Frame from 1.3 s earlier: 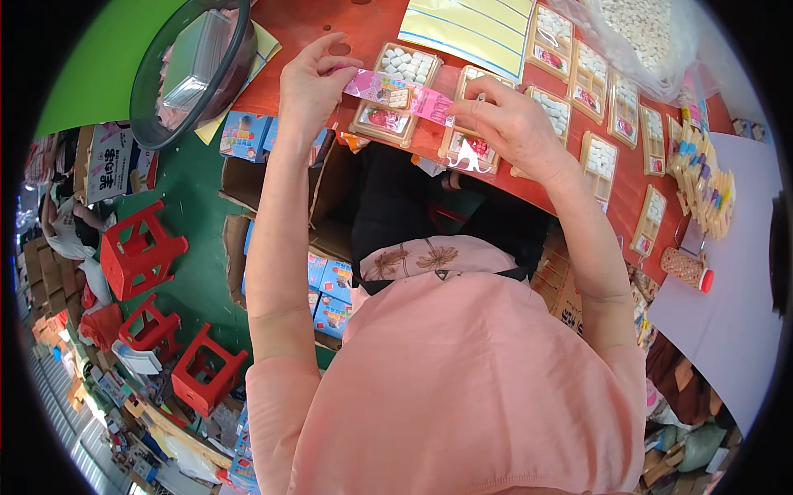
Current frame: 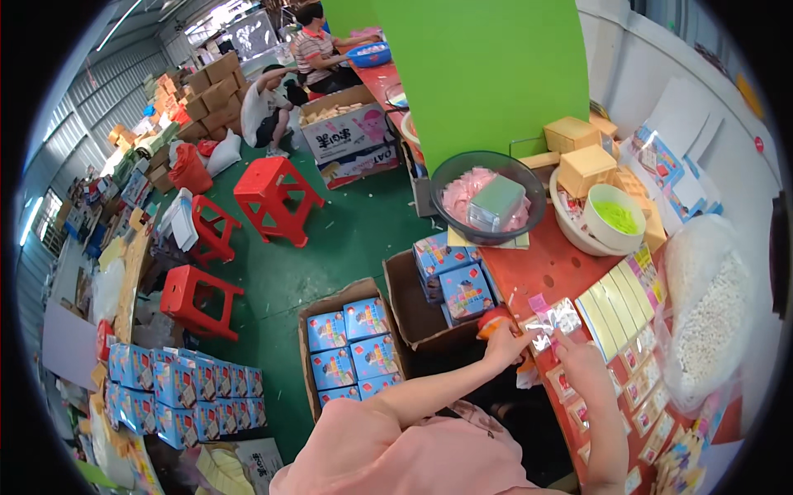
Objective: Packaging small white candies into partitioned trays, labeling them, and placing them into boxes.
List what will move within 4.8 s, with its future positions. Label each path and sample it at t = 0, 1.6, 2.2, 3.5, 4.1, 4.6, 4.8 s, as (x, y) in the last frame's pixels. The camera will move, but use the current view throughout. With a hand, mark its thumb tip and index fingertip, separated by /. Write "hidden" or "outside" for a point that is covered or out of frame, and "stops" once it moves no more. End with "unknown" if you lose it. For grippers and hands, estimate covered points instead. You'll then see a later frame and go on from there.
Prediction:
partitioned tray of white candies: (550, 325) (544, 324) (540, 319) (580, 343) (556, 350) (525, 388) (520, 403)
pink label strip: (545, 322) (540, 319) (542, 320) (568, 348) (555, 369) (558, 400) (553, 407)
left hand: (536, 327)/(516, 330) (524, 316)/(521, 316) (537, 310)/(534, 307) (552, 348)/(547, 339) (539, 363)/(545, 355) (524, 388)/(538, 368) (520, 398)/(531, 380)
right hand: (570, 359)/(567, 355) (559, 360)/(553, 345) (560, 359)/(562, 340) (582, 358)/(589, 346) (562, 375)/(564, 362) (560, 417)/(567, 404) (553, 424)/(563, 412)

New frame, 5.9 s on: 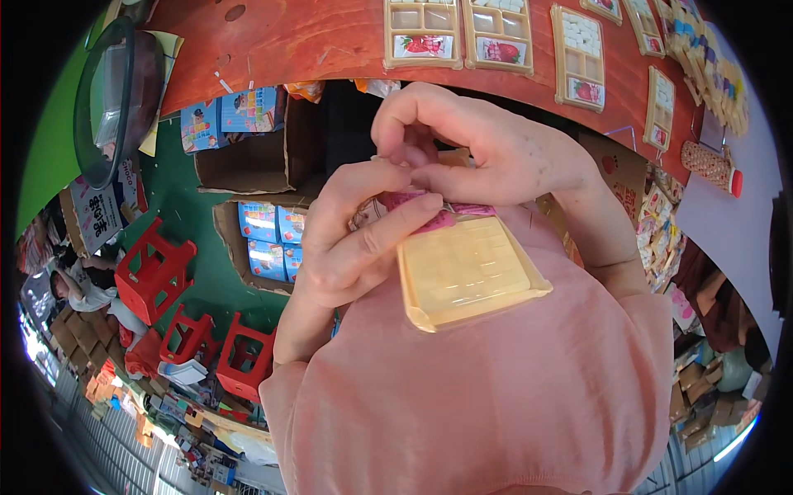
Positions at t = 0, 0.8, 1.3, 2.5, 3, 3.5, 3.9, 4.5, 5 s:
partitioned tray of white candies: (461, 247) (448, 214) (449, 62) (731, 90) (738, 96) stops
pink label strip: (434, 212) (435, 174) (445, 78) hidden hidden hidden hidden hidden hidden
partitioned tray of white candies: (423, 25) (423, 25) (423, 25) (423, 25) (422, 10) (430, 15) (437, 18) (430, 10) (430, 16)
partitioned tray of white candies: (498, 28) (498, 28) (498, 28) (498, 28) (493, 17) (503, 18) (497, 23) (512, 18) (512, 18)
yellow label backing sheet: outside outside outside outside outside outside outside outside (274, 80)
left hand: (421, 231)/(437, 196) (410, 218)/(416, 196) (429, 71)/(395, 32) (514, 69)/(520, 54) (438, 59)/(419, 22) (460, 78)/(448, 35) (416, 27)/(393, 4) unknown
right hand: (424, 180)/(387, 153) (448, 110)/(409, 83) (476, 75)/(475, 21) (701, 43)/(711, 53) (486, 59)/(491, 23) (462, 13)/outside outside (381, 52)/outside (401, 29)/outside

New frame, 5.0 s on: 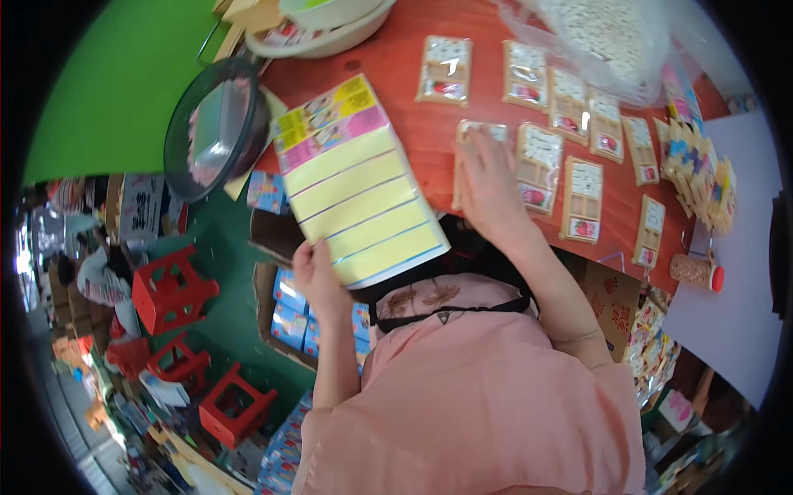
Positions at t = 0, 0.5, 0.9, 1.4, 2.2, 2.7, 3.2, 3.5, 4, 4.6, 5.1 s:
partitioned tray of white candies: (537, 168) (537, 168) (537, 168) (537, 168) (537, 168) (537, 168) (537, 168) (537, 168) (546, 171) (551, 176) (551, 176)
yellow label backing sheet: (357, 183) (359, 188) (353, 179) (352, 183) (343, 203) (348, 144) (337, 149) stops
pink label strip: (332, 137) (332, 137) (316, 147) (314, 151) (306, 148) (501, 15) (557, 98) (438, 155) (420, 142) (481, 169) (475, 163)
left hand: (320, 240)/(321, 236) (305, 184)/(309, 180) (306, 184)/(309, 178) (305, 198)/(305, 193) (289, 180)/(295, 177) (284, 127)/(284, 135) (369, 147)/(363, 129) (399, 175)/(413, 160) (350, 156)/(367, 156) (432, 155)/(443, 163) (447, 153)/(443, 159)
right hand: (457, 171)/(458, 141) (348, 179)/(335, 165) (313, 185)/(306, 177) (316, 202)/(308, 195) (300, 168)/(298, 162) (545, 11)/(526, 5) (587, 131)/(586, 119) (447, 210)/(437, 198) (525, 191)/(528, 170) (525, 169)/(527, 140) (517, 173)/(511, 153)

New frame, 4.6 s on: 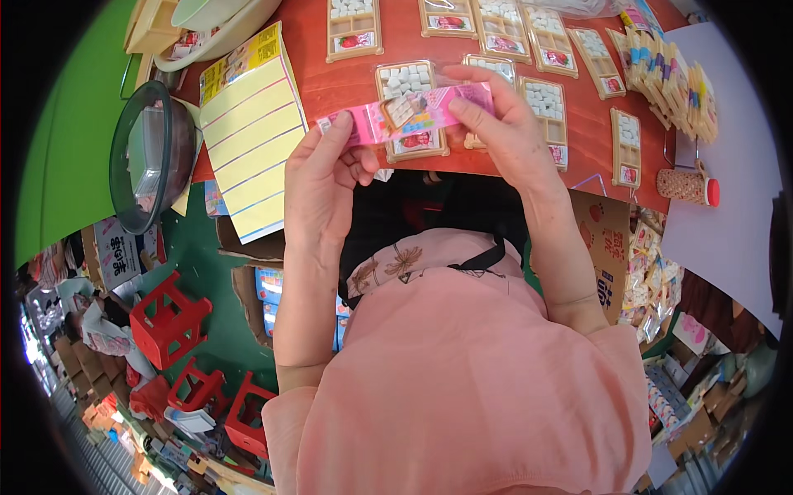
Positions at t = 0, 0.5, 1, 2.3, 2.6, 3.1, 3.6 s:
partitioned tray of white candies: (411, 111) (411, 111) (400, 143) (429, 202) (447, 204) (433, 262) (445, 255)
pink label strip: (406, 113) (406, 110) (397, 146) (407, 227) (392, 228) (402, 242) (446, 226)
left hand: (339, 112)/(356, 118) (371, 107)/(371, 115) (364, 151)/(355, 145) (417, 230)/(415, 209) (420, 227)/(417, 209) (400, 243)/(371, 229) (418, 256)/(430, 227)
right hand: (454, 99)/(452, 68) (453, 108)/(440, 88) (439, 161)/(414, 135) (451, 207)/(442, 187) (459, 214)/(443, 188) (431, 261)/(441, 234) (457, 253)/(446, 236)

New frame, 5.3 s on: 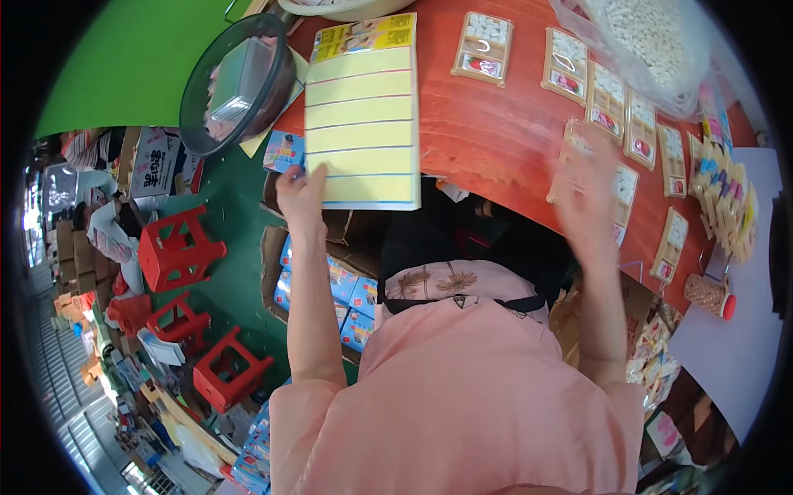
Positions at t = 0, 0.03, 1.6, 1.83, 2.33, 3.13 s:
yellow label backing sheet: (363, 114) (367, 116) (418, 180) (418, 181) (395, 131) (375, 103)
yellow label strip: (362, 45) (362, 45) (407, 116) (410, 118) (503, 57) (395, 75)
left hand: (318, 167)/(295, 168) (326, 172)/(306, 171) (364, 151)/(364, 146) (366, 152)/(365, 145) (326, 110)/(321, 109) (355, 89)/(372, 87)
right hand: (564, 164)/(566, 143) (533, 165)/(533, 144) (375, 152)/(369, 145) (375, 150)/(376, 146) (568, 70)/(563, 65) (472, 79)/(477, 59)

